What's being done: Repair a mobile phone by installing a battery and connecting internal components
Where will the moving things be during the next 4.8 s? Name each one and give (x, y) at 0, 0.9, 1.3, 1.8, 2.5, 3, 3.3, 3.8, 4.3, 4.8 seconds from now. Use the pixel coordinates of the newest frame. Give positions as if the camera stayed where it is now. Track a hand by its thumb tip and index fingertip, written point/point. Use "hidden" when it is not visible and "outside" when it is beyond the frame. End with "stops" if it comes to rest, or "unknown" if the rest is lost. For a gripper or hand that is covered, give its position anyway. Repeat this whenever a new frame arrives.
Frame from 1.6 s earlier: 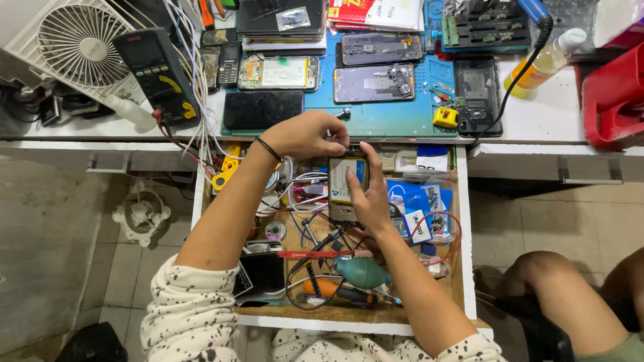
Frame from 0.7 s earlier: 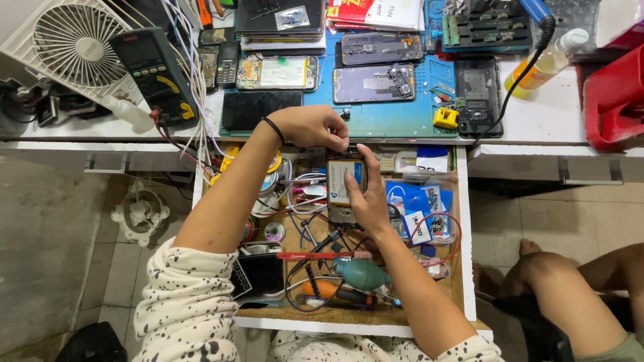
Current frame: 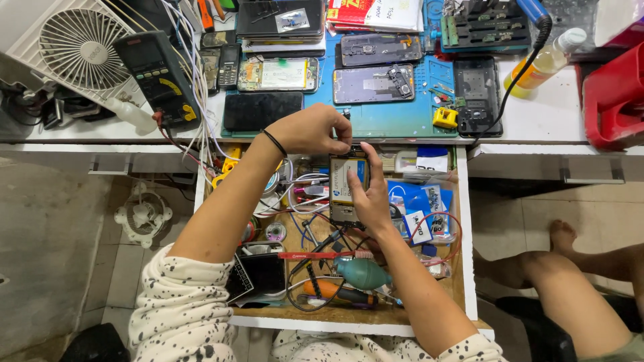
opened smartphone with exposed battery: (349, 185) (354, 183) (361, 179) (370, 186) (384, 212) (364, 224) (385, 222) (389, 177) (388, 173) (375, 159)
left hand: (349, 150)/(342, 149) (323, 120)/(333, 112) (293, 149)/(300, 140) (294, 181)/(299, 177) (310, 191)/(316, 185) (323, 154)/(353, 155) (345, 177)/(370, 178) (339, 143)/(362, 140) (346, 148)/(364, 145) (293, 135)/(292, 116)
right hand: (351, 171)/(367, 140) (357, 169)/(373, 138) (366, 166)/(385, 138) (375, 169)/(399, 140) (383, 221)/(404, 217) (355, 195)/(359, 162) (364, 208)/(360, 190) (367, 169)/(365, 150) (365, 167)/(363, 148) (375, 145)/(385, 112)

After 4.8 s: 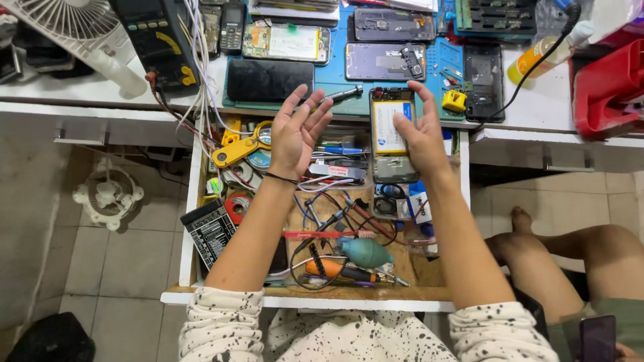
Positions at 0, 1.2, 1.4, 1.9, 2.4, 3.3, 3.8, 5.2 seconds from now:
opened smartphone with exposed battery: (393, 136) (377, 154) stops
tiny black phone component: hidden (357, 114) (358, 113) (361, 110) hidden hidden hidden (359, 137)
left hand: (306, 108)/(305, 88) (353, 111)/(353, 105) (356, 114)/(354, 104) (357, 112)/(358, 104) (374, 104)/(378, 101) (372, 115)/(373, 112) (369, 116)/(373, 115) (358, 139)/(354, 132)
right hand: (395, 122)/(407, 89) (383, 140)/(398, 112) (385, 139)/(400, 110) (382, 142)/(398, 112) (377, 143)/(392, 111) stops

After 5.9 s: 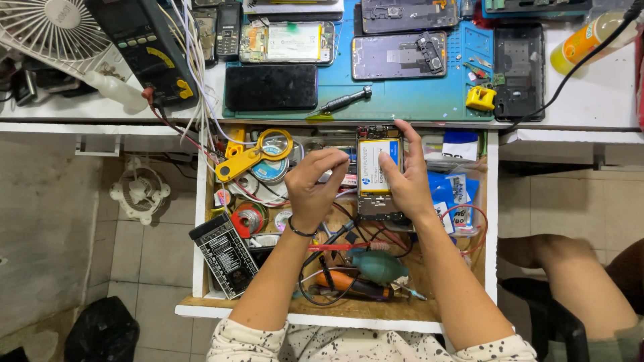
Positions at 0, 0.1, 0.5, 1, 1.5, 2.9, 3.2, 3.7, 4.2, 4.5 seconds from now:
tiny black phone component: (348, 160) (349, 157) (341, 149) (347, 152) (345, 152) (365, 160) (369, 162) (366, 165) (363, 174) (364, 171)
left hand: (347, 157)/(347, 156) (349, 157)/(347, 152) (341, 155)/(338, 141) (345, 158)/(340, 147) (341, 154)/(340, 149) (362, 165)/(363, 158) (363, 166)/(365, 161) (364, 169)/(360, 158) (362, 178)/(359, 165) (363, 176)/(359, 167)
right hand: (382, 157)/(396, 122) (381, 157)/(395, 123) (383, 155)/(396, 119) (380, 158)/(396, 122) (382, 157)/(395, 120) (365, 165)/(393, 122) (366, 165)/(393, 121) (364, 168)/(395, 121) (360, 177)/(390, 123) (362, 172)/(394, 122)

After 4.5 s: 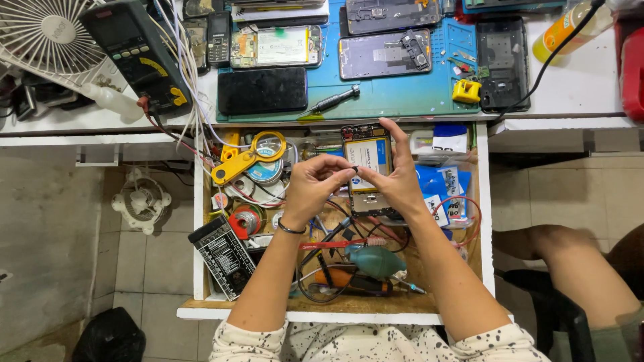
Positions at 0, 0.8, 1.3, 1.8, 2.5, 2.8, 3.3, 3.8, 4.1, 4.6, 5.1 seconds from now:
left hand: (355, 173)/(350, 164) (355, 170)/(353, 164) (354, 173)/(349, 168) (353, 171)/(351, 166) (355, 142)/(357, 142) (352, 141)/(354, 141) (350, 140)/(351, 137) (354, 137)/(355, 130) (357, 140)/(356, 133) (351, 125)/(355, 119) (339, 128)/(339, 110)
right hand: (354, 169)/(382, 118) (355, 167)/(385, 116) (354, 169)/(384, 118) (354, 169)/(383, 118) (356, 171)/(372, 123) (356, 169)/(371, 122) (355, 172)/(368, 128) (356, 169)/(371, 125) (357, 171)/(372, 126) (359, 168)/(377, 121) (361, 165)/(383, 117)

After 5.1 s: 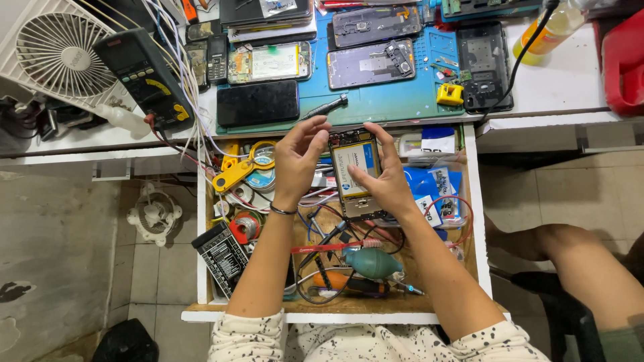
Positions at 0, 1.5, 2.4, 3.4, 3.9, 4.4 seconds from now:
opened smartphone with exposed battery: (357, 174) (352, 181) (352, 184) (350, 186) stops
left hand: (326, 133)/(326, 116) (317, 149)/(323, 126) (328, 158)/(327, 147) (340, 168)/(341, 160) (343, 167)/(344, 162) (341, 164)/(341, 153)
right hand: (349, 167)/(368, 120) (343, 175)/(352, 131) (365, 156)/(343, 151) (361, 172)/(356, 179) (362, 173)/(355, 176) (355, 167)/(351, 177)

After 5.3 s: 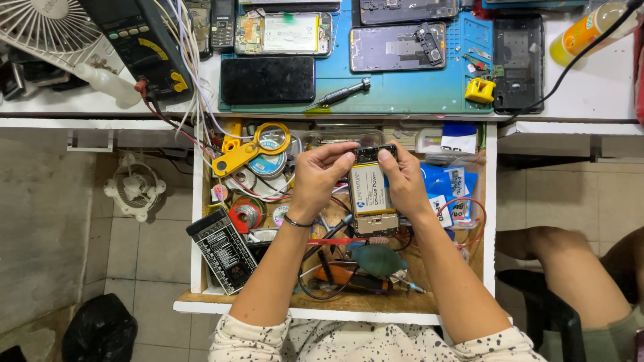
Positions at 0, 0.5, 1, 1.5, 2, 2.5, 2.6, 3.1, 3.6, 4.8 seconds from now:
opened smartphone with exposed battery: (371, 190) (370, 190) (367, 196) (374, 188) (372, 188) (386, 173) (389, 172) (385, 175) (391, 175) (371, 189)
black plastic motherboard cover: (429, 45) (429, 45) (429, 45) (429, 45) (429, 45) (429, 45) (429, 45) (432, 49) (370, 87) (354, 149)
left hand: (354, 156)/(355, 142) (352, 153)/(355, 141) (356, 160)/(357, 148) (347, 154)/(355, 136) (353, 151)/(353, 143) (368, 108)/(371, 87) (397, 89)/(411, 76) (427, 38)/(423, 46) (371, 84)/(370, 78) (358, 156)/(354, 135)
right hand: (374, 153)/(373, 172) (374, 152)/(368, 169) (364, 160)/(364, 174) (381, 151)/(374, 162) (378, 151)/(370, 162) (406, 137)/(398, 141) (408, 138)/(400, 140) (402, 137)/(396, 146) (406, 136)/(401, 145) (380, 152)/(369, 153)

